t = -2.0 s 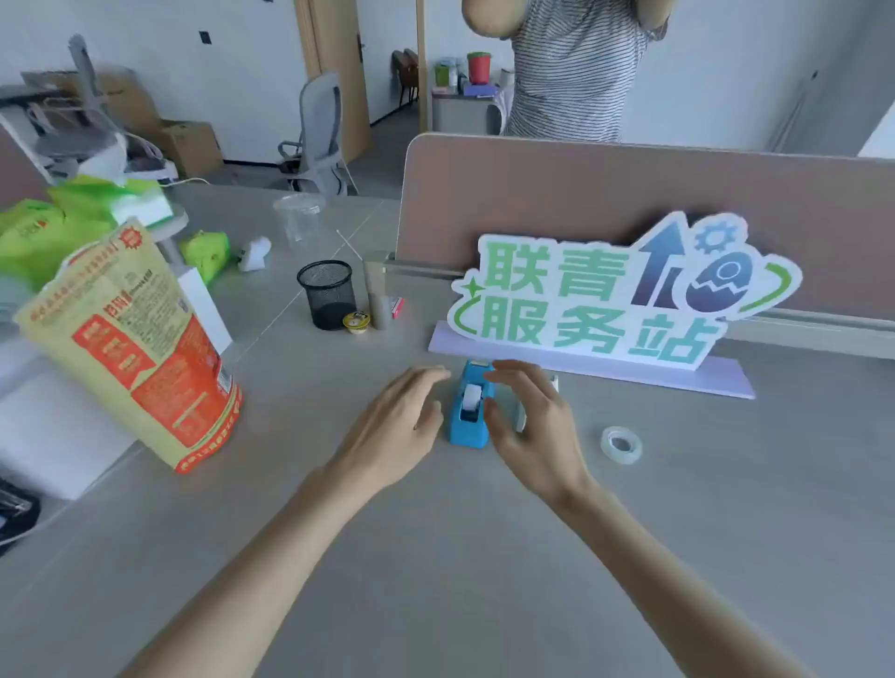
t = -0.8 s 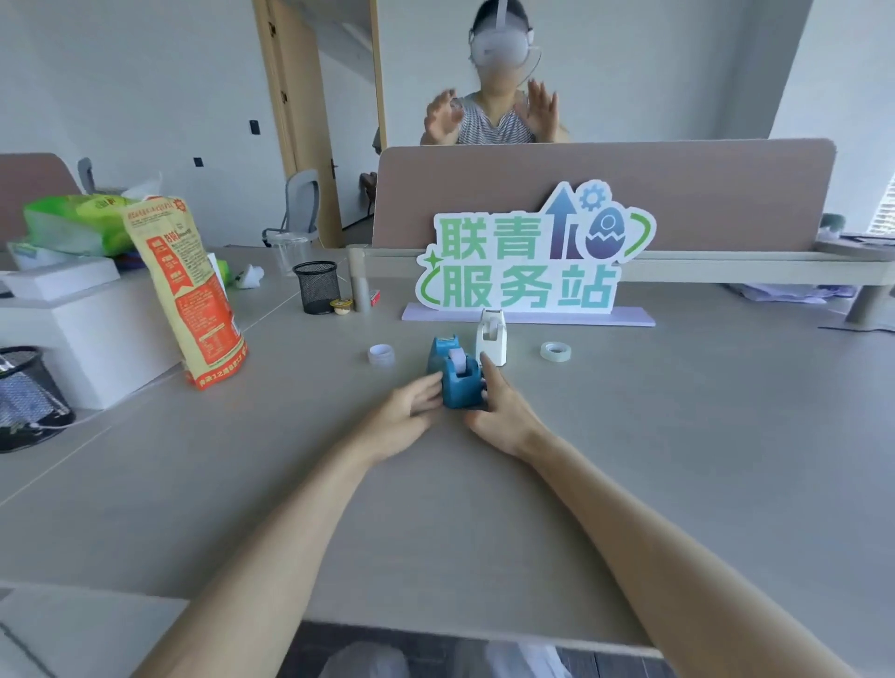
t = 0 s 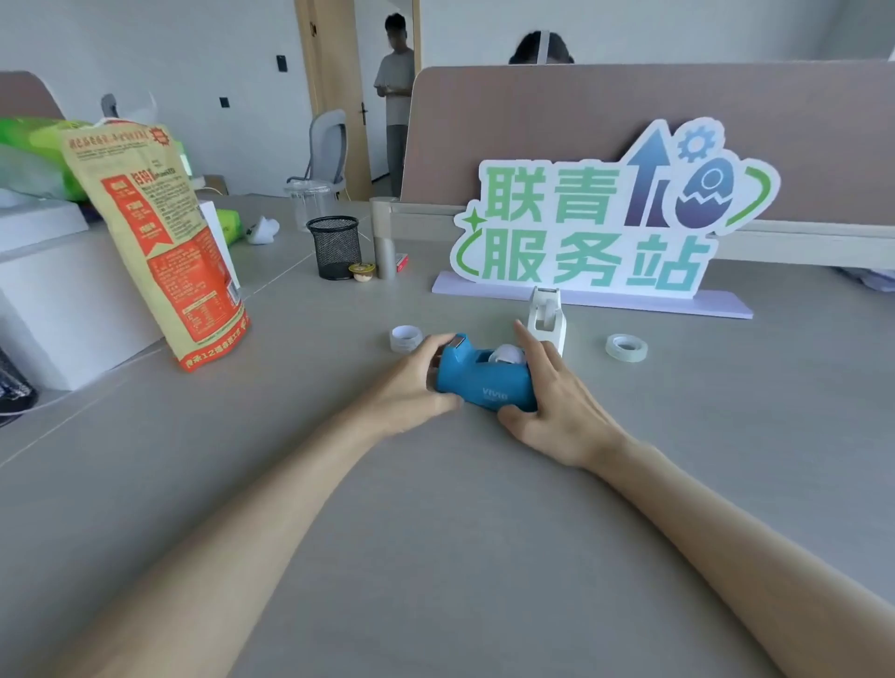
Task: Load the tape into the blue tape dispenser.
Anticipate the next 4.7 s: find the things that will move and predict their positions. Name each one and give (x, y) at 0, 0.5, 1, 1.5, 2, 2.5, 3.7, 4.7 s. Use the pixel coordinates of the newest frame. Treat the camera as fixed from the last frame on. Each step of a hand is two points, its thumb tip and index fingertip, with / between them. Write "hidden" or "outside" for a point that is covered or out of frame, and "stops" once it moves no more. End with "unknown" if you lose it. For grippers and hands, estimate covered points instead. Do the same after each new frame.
blue tape dispenser: (485, 379) (480, 384) (473, 384) (477, 383) (489, 386) (492, 387) (489, 400) (489, 400)
empty whitish tape core: (508, 356) (503, 357) (505, 355) (506, 356) (511, 357) (527, 344) (513, 405) (528, 417)
small white plastic spindle: hidden hidden hidden hidden hidden (526, 345) (511, 407) (494, 417)
left hand: (458, 396)/(465, 339) (473, 392)/(460, 348) (473, 390)/(457, 345) (474, 390)/(459, 346) (473, 388)/(457, 345) (474, 386)/(456, 337) (511, 419)/(501, 388) (448, 370)/(459, 377)
right hand: (504, 407)/(515, 322) (505, 407)/(483, 341) (490, 401)/(485, 363) (488, 400)/(492, 366) (522, 359)/(510, 351) (545, 334)/(537, 331) (523, 393)/(530, 380) (518, 410)/(509, 405)

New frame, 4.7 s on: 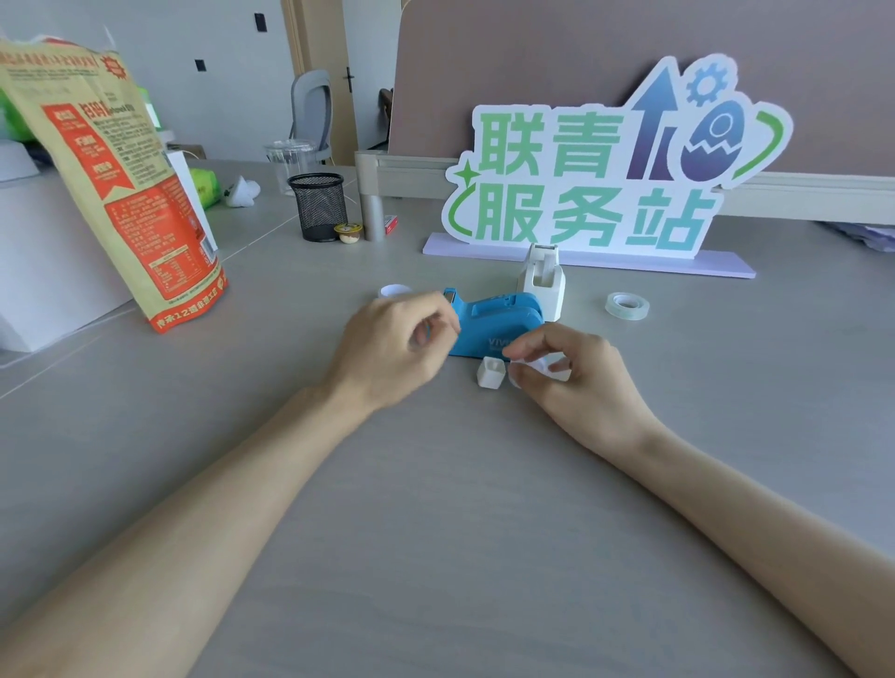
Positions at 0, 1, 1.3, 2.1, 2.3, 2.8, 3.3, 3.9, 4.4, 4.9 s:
clear tape roll with printed core: (394, 294) (432, 267) (499, 295) (511, 318) (513, 322) (512, 315) (523, 320) (507, 326) (505, 296) (516, 293)
small white plastic spindle: (491, 373) (499, 361) (518, 324) (523, 327) (524, 329) (521, 318) (523, 323) (508, 331) (513, 313) (517, 297)
left hand: (441, 322)/(453, 332) (418, 259)/(410, 251) (477, 294)/(481, 287) (491, 323)/(514, 307) (495, 327)/(515, 309) (507, 331)/(507, 302) (474, 342)/(516, 332) (468, 301)/(485, 313) (480, 285)/(481, 295) (492, 290)/(480, 295)
right hand: (516, 366)/(506, 360) (504, 369)/(496, 357) (525, 343)/(526, 309) (520, 341)/(525, 317) (517, 342)/(530, 323) (532, 323)/(534, 323) (513, 334)/(527, 325) (520, 339)/(516, 310) (517, 306)/(513, 281) (527, 300)/(525, 270)

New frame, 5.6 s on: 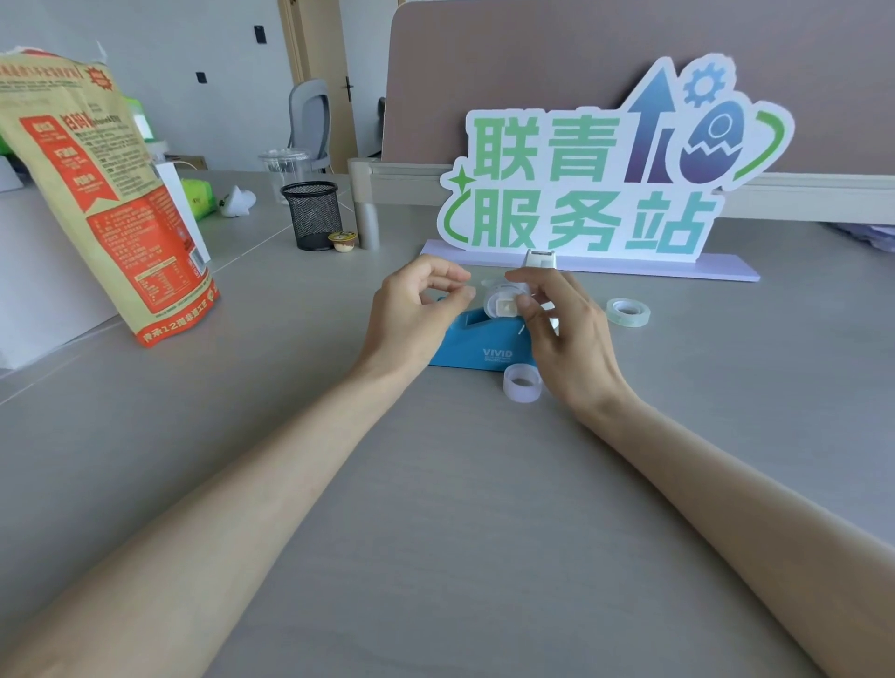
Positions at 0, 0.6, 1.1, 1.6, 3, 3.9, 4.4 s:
left hand: (468, 287)/(469, 280) (499, 276)/(500, 290) (483, 280)/(488, 294) (478, 294)/(477, 301) (410, 278)/(414, 287) (397, 298)/(396, 304) (415, 323)/(413, 330)
right hand: (526, 294)/(509, 280) (538, 310)/(507, 287) (524, 304)/(514, 294) (535, 311)/(511, 300) (519, 325)/(503, 296) stops

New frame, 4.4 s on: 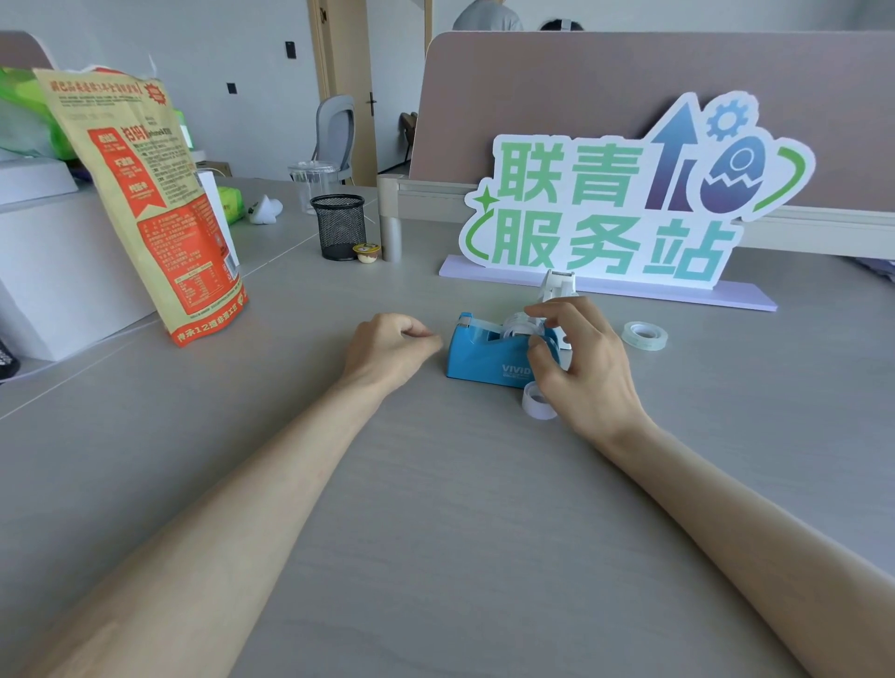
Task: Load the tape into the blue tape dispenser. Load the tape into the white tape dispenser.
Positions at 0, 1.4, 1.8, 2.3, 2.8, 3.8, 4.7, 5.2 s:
blue tape dispenser: (496, 355) (490, 353) (479, 350) (486, 322) (498, 301) stops
white tape dispenser: (558, 292) (558, 292) (558, 292) (558, 292) (558, 292) (558, 292) (565, 382) (562, 404)
empty whitish tape core: (540, 401) (540, 401) (540, 401) (540, 401) (540, 401) (441, 302) (446, 308) (446, 308)
clear tape roll with printed core: (523, 326) (499, 331) (481, 330) (485, 302) (498, 280) stops
thin white tape roll: hidden hidden hidden hidden (567, 298) (567, 298) (589, 355) (591, 371)
left hand: (438, 336)/(436, 343) (450, 336)/(427, 356) (488, 383)/(463, 316) (483, 339)/(462, 306) (474, 331)/(465, 319) (434, 310)/(428, 294) (469, 368)/(481, 358) (500, 373)/(518, 371)
right hand: (538, 343)/(528, 313) (538, 338)/(527, 340) (515, 347)/(505, 340) (529, 345)/(518, 338) (561, 364)/(537, 355) (553, 377)/(562, 338) (577, 404)/(594, 360) (589, 422)/(585, 341)

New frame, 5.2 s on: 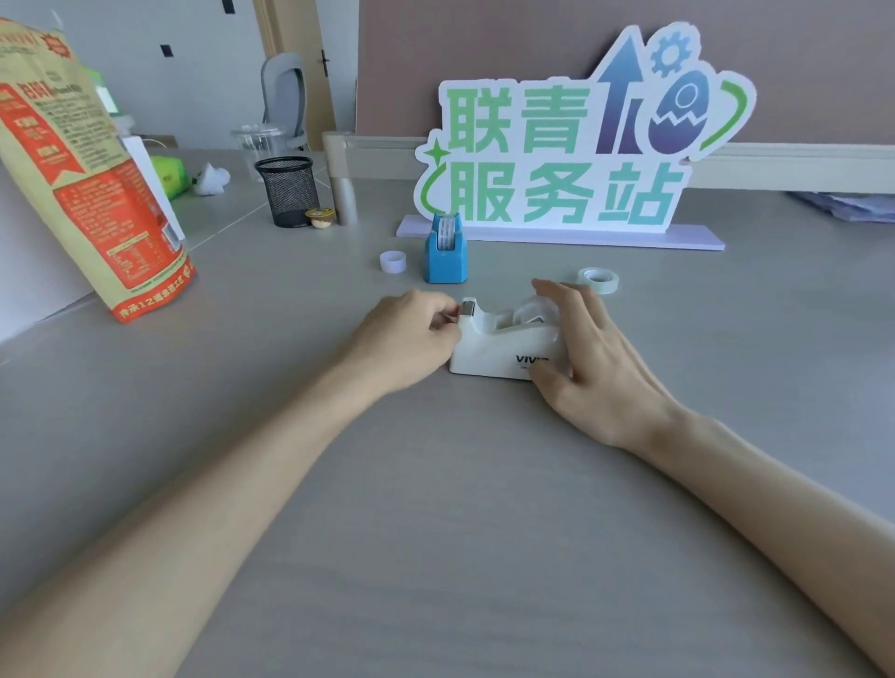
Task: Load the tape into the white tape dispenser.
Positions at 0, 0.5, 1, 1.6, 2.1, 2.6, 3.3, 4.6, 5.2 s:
white tape dispenser: (506, 344) (508, 346) (521, 351) (520, 329) (512, 323) stops
small white plastic spindle: (536, 317) (531, 318) (542, 307) (556, 292) (519, 361) (505, 354) (500, 350) (519, 303) (524, 296)
thin white tape roll: (536, 312) (531, 313) (536, 316) (559, 288) (532, 345) (544, 352) (542, 365) stops
pale greenish tape roll: (598, 280) (598, 280) (598, 280) (598, 280) (598, 280) (598, 280) (598, 280) (567, 284) (539, 299)
left hand: (450, 321)/(470, 319) (441, 310)/(462, 309) (491, 341)/(484, 307) (482, 314)/(477, 288) (517, 380)/(513, 348) (503, 362)/(495, 350) (500, 357)/(499, 345) (520, 315)/(512, 303) (521, 305)/(518, 290)
right hand: (538, 362)/(532, 285) (544, 363)/(527, 285) (550, 305)/(530, 299) (578, 271)/(566, 260) (527, 334)/(528, 324) (532, 354)/(525, 344) (603, 320)/(596, 278) (578, 297)/(575, 274) (557, 316)/(536, 295)

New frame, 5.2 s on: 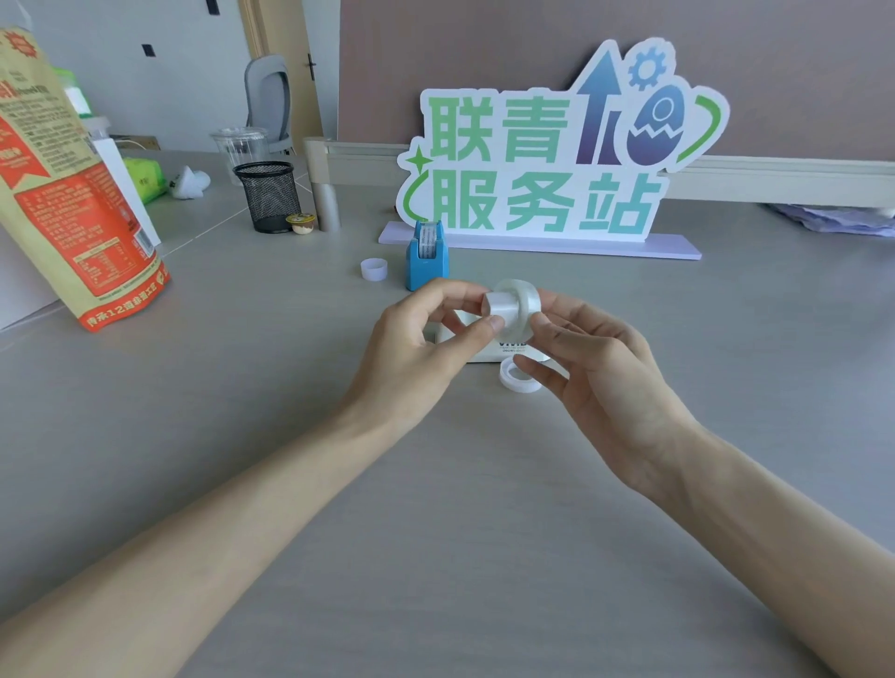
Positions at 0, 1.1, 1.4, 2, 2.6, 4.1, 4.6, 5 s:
small white plastic spindle: (501, 308) (498, 322) (497, 327) (494, 324) (487, 317) (494, 316) (493, 321) (504, 317)
pale greenish tape roll: (516, 310) (512, 320) (511, 324) (508, 321) stops
left hand: (498, 316)/(495, 301) (495, 332)/(489, 322) (495, 340)/(487, 330) (496, 333)/(483, 326) (493, 330)/(474, 324) (498, 325)/(486, 324) (501, 328)/(486, 327) (494, 323)/(493, 298)
right hand: (533, 327)/(513, 306) (525, 337)/(512, 319) (519, 340)/(509, 324) (516, 340)/(509, 319) (508, 337)/(506, 319) (518, 327)/(509, 302) (511, 330)/(502, 310) (517, 326)/(514, 304)

